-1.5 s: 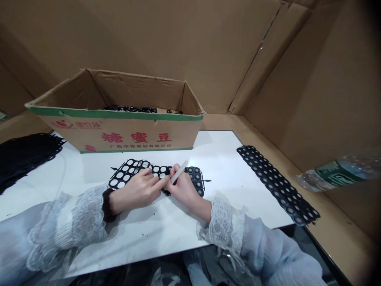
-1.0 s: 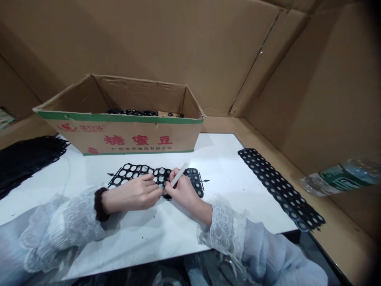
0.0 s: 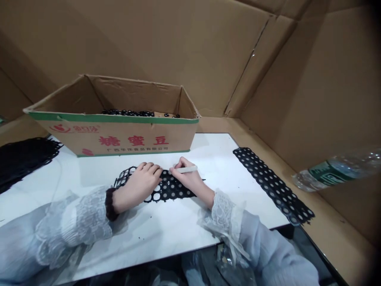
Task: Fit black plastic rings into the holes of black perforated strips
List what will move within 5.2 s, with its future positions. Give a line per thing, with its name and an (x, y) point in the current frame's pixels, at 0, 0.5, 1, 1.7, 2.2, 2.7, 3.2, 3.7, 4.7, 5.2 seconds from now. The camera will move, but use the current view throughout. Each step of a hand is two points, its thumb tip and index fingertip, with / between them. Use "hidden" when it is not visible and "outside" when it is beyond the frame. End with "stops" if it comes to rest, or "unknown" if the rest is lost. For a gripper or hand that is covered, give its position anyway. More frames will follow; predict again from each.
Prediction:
black perforated strip: (163, 188) (160, 188) (159, 188) (160, 188) (156, 179) (157, 181) (160, 180) (160, 177) (160, 173) (160, 179)
white pen-shaped tool: (185, 170) (185, 173) (182, 177) (189, 172) (195, 167) (191, 169) (189, 172) (187, 173) (189, 169) (190, 172)
left hand: (162, 177)/(163, 173) (164, 173)/(164, 172) (166, 172)/(165, 175) (166, 173)/(164, 170) (149, 154)/(150, 152) (151, 154)/(153, 144) (164, 171)/(164, 172) (161, 171)/(160, 164) (150, 143)/(153, 133) (162, 176)/(159, 175)
right hand: (172, 167)/(178, 170) (171, 169)/(175, 175) (172, 170)/(174, 176) (174, 164)/(176, 173) (181, 161)/(183, 171) (175, 168)/(180, 179) (173, 166)/(178, 175) (172, 168)/(177, 176) (172, 168)/(180, 177) (172, 170)/(180, 174)

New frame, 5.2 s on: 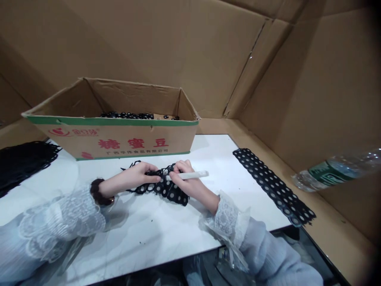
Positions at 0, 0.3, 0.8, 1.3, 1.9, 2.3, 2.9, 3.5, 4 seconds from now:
black perforated strip: (161, 182) (162, 181) (165, 177) (164, 175) (164, 173) stops
white pen-shaped tool: (190, 175) (190, 173) (188, 176) (186, 174) (188, 172) (189, 164) (186, 168) (187, 168) (184, 171)
left hand: (163, 179)/(159, 178) (164, 176)/(161, 180) (166, 179)/(163, 179) (158, 172)/(159, 171) (120, 100)/(118, 96) (151, 176)/(159, 177) (156, 175)/(156, 178) (158, 181)/(160, 183) (163, 187)/(160, 186)
right hand: (173, 172)/(181, 177) (174, 172)/(177, 167) (174, 173)/(177, 167) (174, 174)/(181, 168) (177, 172)/(181, 172) (176, 164)/(178, 167) (172, 169)/(176, 174) (176, 171)/(181, 169) (173, 178)/(178, 175)

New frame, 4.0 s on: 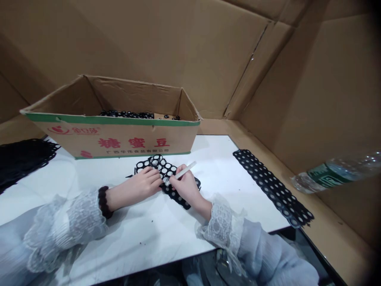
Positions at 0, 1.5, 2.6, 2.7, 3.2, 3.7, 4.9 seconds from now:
black perforated strip: (167, 174) (159, 174) (169, 183) (168, 183) (166, 186) (164, 184) (161, 181)
white pen-shaped tool: (183, 172) (177, 174) (194, 168) (195, 168) (194, 170) (190, 177) (195, 173)
left hand: (162, 187)/(159, 186) (146, 157)/(146, 158) (170, 169)/(169, 172) (170, 169)/(169, 172) (170, 172)/(168, 176) (169, 168)/(167, 174) (158, 151)/(164, 142)

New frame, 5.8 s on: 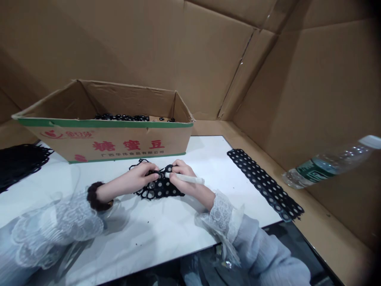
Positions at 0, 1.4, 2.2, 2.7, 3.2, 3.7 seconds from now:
black perforated strip: (158, 184) (158, 185) (158, 182) (161, 176) (151, 175) (161, 175)
left hand: (161, 175)/(159, 174) (163, 183)/(159, 185) (162, 179)/(158, 183) (162, 181)/(159, 177) (117, 114)/(117, 104) (152, 179)/(159, 175)
right hand: (171, 174)/(177, 181) (172, 181)/(180, 186) (169, 176)/(176, 183) (170, 175)/(179, 182) (173, 175)/(181, 180) (176, 166)/(177, 174)

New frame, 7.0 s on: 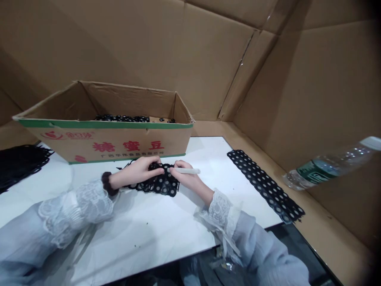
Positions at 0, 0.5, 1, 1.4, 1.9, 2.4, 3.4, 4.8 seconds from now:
black perforated strip: (155, 182) (146, 180) (146, 187) (145, 187) (144, 182) (144, 182) (144, 185) (143, 174)
white pen-shaped tool: (185, 171) (187, 170) (187, 174) (183, 175) (187, 170) (192, 167) (187, 173) (192, 171)
left hand: (164, 170)/(161, 167) (159, 168)/(160, 163) (162, 171)/(158, 176) (162, 167)/(158, 172) (140, 148)/(139, 148) (153, 149)/(154, 145) (164, 168)/(160, 171) (147, 146)/(147, 149)

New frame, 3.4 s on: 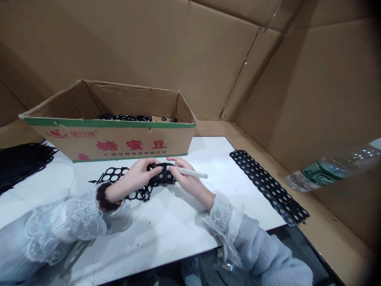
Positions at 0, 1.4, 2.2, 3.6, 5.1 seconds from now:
black perforated strip: (146, 184) (146, 173) (147, 185) (149, 186) (149, 188)
left hand: (167, 168)/(163, 170) (150, 145)/(150, 148) (166, 164)/(161, 167) (167, 168)/(164, 170) (168, 168)/(163, 167)

